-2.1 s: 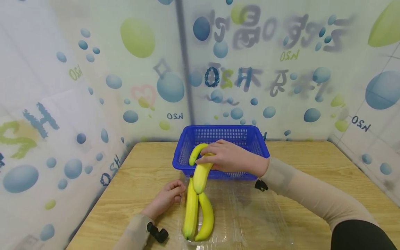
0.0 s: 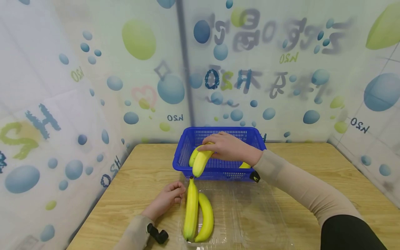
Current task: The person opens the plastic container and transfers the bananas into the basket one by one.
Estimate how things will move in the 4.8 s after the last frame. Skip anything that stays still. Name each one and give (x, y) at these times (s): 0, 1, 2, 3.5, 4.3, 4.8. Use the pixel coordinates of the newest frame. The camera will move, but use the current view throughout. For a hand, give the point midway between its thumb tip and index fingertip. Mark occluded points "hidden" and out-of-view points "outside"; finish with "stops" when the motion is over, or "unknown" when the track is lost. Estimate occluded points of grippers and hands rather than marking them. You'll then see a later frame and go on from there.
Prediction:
pale yellow banana: (203, 157) (205, 150) (206, 145) stops
right hand: (202, 155) (203, 149) (204, 144) stops

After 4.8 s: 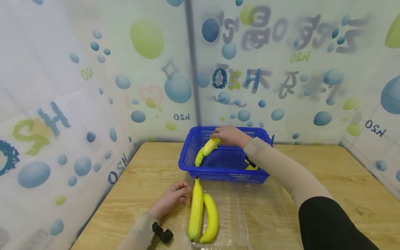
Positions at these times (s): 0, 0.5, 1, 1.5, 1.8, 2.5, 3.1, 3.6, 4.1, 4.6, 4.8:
right hand: (212, 142) (212, 142) (213, 143) (213, 146) (214, 147) (214, 149) (214, 147) (216, 146) (215, 139) (204, 163) (201, 184)

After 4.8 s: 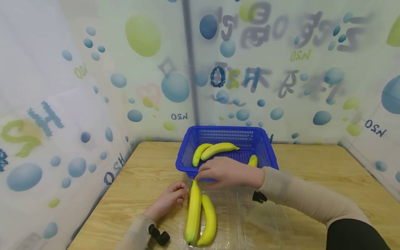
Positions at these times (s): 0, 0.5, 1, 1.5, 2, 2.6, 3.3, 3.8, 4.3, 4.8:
small curved yellow banana: (211, 220) (211, 220) (211, 224) (211, 221) (211, 220) (210, 220) (212, 219) (214, 220) (216, 216) (214, 204)
right hand: (199, 186) (203, 227) (206, 232) (206, 229) (207, 225) (205, 227) (207, 225) (209, 224) (210, 219) (209, 208)

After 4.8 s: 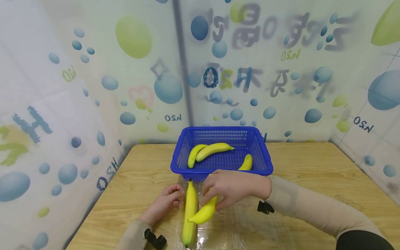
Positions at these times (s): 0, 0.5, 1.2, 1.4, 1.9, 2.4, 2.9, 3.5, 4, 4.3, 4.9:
small curved yellow banana: (210, 205) (212, 190) (214, 175) (214, 171) (214, 163) (215, 160) (216, 161) (219, 165) (220, 167) (222, 167) (227, 167)
right hand: (205, 209) (206, 194) (207, 179) (206, 176) (208, 167) (208, 163) (210, 164) (211, 167) (211, 170) (213, 170) (212, 163)

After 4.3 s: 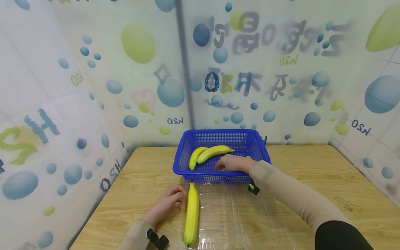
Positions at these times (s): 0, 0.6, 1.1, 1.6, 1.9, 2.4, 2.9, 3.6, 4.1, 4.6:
right hand: (214, 172) (213, 164) (203, 174) (193, 217) (191, 223) (191, 222) (191, 222) (191, 221) (194, 221) (194, 220)

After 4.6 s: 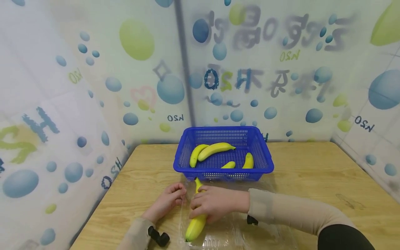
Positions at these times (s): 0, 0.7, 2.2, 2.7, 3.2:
large green-tipped yellow banana: (199, 210) (203, 204) (218, 156) (222, 143) (224, 152)
right hand: (195, 218) (197, 213) (209, 164) (213, 148) (219, 154)

